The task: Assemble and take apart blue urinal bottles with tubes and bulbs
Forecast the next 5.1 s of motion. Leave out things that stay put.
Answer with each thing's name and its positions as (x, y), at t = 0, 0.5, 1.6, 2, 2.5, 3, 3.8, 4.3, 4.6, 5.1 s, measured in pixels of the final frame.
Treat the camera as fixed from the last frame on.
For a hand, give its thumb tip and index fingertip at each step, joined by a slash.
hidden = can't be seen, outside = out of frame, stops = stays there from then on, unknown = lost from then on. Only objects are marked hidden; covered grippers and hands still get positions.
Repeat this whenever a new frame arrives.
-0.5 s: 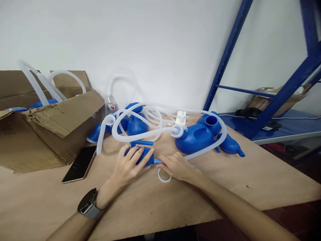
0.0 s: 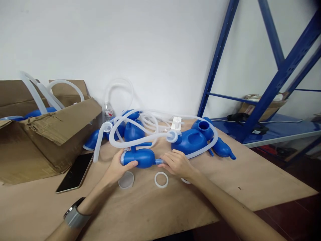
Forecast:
blue bulb funnel with handle: (140, 158) (134, 150) (136, 153) (136, 153) (138, 154) (138, 154) (139, 155) (132, 149) (125, 146) (114, 130)
white corrugated tube: (208, 122) (208, 122) (202, 121) (202, 120) (202, 120) (200, 119) (200, 121) (197, 120) (186, 118) (150, 126)
blue urinal bottle: (190, 143) (190, 143) (190, 143) (190, 143) (190, 143) (190, 143) (190, 143) (190, 143) (187, 143) (183, 145)
left hand: (138, 159)/(132, 149) (134, 150)/(129, 146) (134, 153)/(129, 147) (134, 152)/(129, 148) (137, 154)/(129, 148) (138, 157)/(131, 151) (139, 155)/(132, 149) (132, 149)/(126, 145) (126, 147)/(118, 142) (122, 133)/(107, 123)
right hand: (157, 164)/(160, 160) (161, 156)/(165, 164) (158, 155)/(156, 157) (160, 153)/(155, 157) (158, 153)/(156, 159) (156, 156)/(156, 164) (155, 158)/(156, 165) (157, 155)/(156, 161) (194, 128)/(194, 126) (185, 134)/(184, 129)

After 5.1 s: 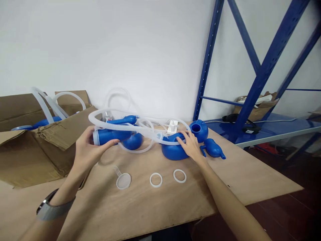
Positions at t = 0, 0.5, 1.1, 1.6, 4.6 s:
blue bulb funnel with handle: (111, 135) (146, 100) (146, 116) (132, 116) (142, 116)
white corrugated tube: (143, 130) (154, 98) (162, 73) (157, 90) (163, 93)
blue urinal bottle: (178, 147) (170, 145) (166, 146) (156, 140) (168, 140)
left hand: (118, 137)/(106, 129) (152, 105)/(148, 91) (148, 120)/(146, 113) (138, 121)/(128, 111) unknown
right hand: (178, 136)/(178, 132) (171, 137)/(175, 132) (165, 144)/(166, 135) (151, 143)/(153, 135) (190, 129)/(194, 122)

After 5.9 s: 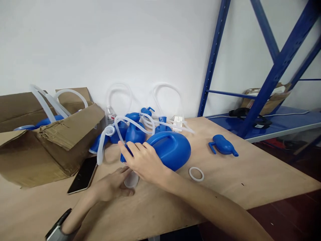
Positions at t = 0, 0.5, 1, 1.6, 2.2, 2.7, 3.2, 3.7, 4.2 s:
blue urinal bottle: (167, 151) (137, 160) (150, 159) (159, 156) (159, 156) (160, 155) stops
white plastic ring: (163, 177) (163, 177) (163, 177) (141, 159) (123, 145) hidden hidden hidden hidden
right hand: (128, 156)/(119, 141) (96, 169)/(98, 152) (114, 166)/(113, 144) (124, 160)/(130, 144) (146, 159)/(145, 145) stops

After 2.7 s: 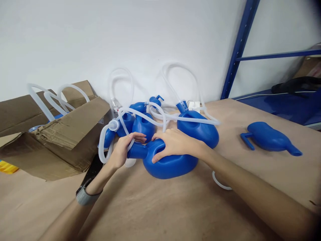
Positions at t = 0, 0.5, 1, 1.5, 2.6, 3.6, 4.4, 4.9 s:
blue urinal bottle: (169, 158) (168, 158) (170, 158) (170, 158) hidden (169, 173) stops
blue bulb funnel with handle: (269, 137) (269, 137) (269, 137) (269, 137) (269, 137) (273, 138) (188, 175) (151, 237)
white plastic ring: (223, 180) (223, 180) (223, 180) (223, 180) (223, 180) (223, 180) (152, 164) (123, 211)
left hand: (133, 133)/(144, 139) (132, 137)/(142, 139) (130, 129)/(144, 140) (130, 136)/(145, 138) (133, 120)/(152, 137) (173, 183)/(177, 170) (139, 183)/(157, 154) (104, 240)/(125, 196)

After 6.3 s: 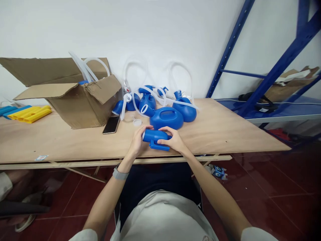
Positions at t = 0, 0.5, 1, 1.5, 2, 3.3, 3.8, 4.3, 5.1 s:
blue urinal bottle: (167, 119) (167, 119) (167, 119) (167, 119) (169, 120) (187, 120) stops
blue bulb funnel with handle: (156, 137) (156, 143) (157, 144) (159, 128) (143, 128) (135, 132) (149, 122) (152, 114) (152, 115)
white plastic ring: (144, 109) (144, 109) (144, 109) (144, 109) (148, 110) (169, 102) stops
white plastic ring: (143, 135) (141, 145) (142, 146) (142, 128) (130, 128) hidden (137, 126) (141, 113) (145, 109)
translucent lid with strap: (137, 123) (137, 123) (137, 123) (137, 123) (137, 123) (137, 123) hidden hidden (141, 116)
left hand: (145, 126)/(152, 128) (142, 124)/(153, 133) (142, 125)/(154, 129) (150, 126)/(147, 123) (138, 123)/(135, 125) (134, 120)/(135, 120) (143, 119)/(139, 122) unknown
right hand: (156, 143)/(158, 131) (152, 152)/(152, 135) (153, 149)/(152, 137) (166, 132)/(165, 114) (174, 114)/(172, 108) (176, 118)/(175, 108) (150, 130)/(146, 118) (156, 115)/(154, 113) (157, 115)/(151, 116)

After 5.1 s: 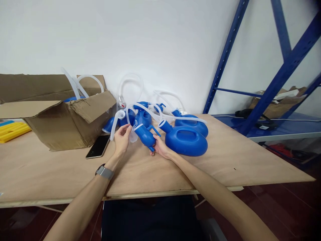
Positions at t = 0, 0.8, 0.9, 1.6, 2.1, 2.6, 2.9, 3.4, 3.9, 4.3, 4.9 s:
blue bulb funnel with handle: (146, 136) (142, 144) (142, 144) (142, 142) (147, 144) (148, 145) (148, 145) (144, 140) (147, 141) stops
white plastic ring: (138, 127) (132, 137) (132, 136) (133, 136) hidden hidden hidden hidden hidden hidden hidden
translucent lid with strap: (133, 136) (131, 135) (131, 134) (133, 135) (137, 138) (141, 140) (140, 141) (135, 135) hidden hidden hidden
left hand: (132, 126)/(131, 125) (133, 127)/(134, 126) (133, 127)/(133, 127) (130, 124)/(141, 125) (141, 135)/(151, 127) (139, 133)/(149, 125) (137, 131)/(149, 125) (141, 129)/(141, 130) (143, 137)/(145, 136) stops
right hand: (152, 134)/(145, 135) (143, 147)/(142, 137) (141, 151)/(142, 137) (141, 152)/(143, 136) (143, 153)/(144, 135) (145, 152)/(144, 137) (145, 152)/(145, 137) (144, 147)/(150, 129) (146, 148)/(145, 135) (146, 141)/(147, 137) (148, 140)/(146, 136)

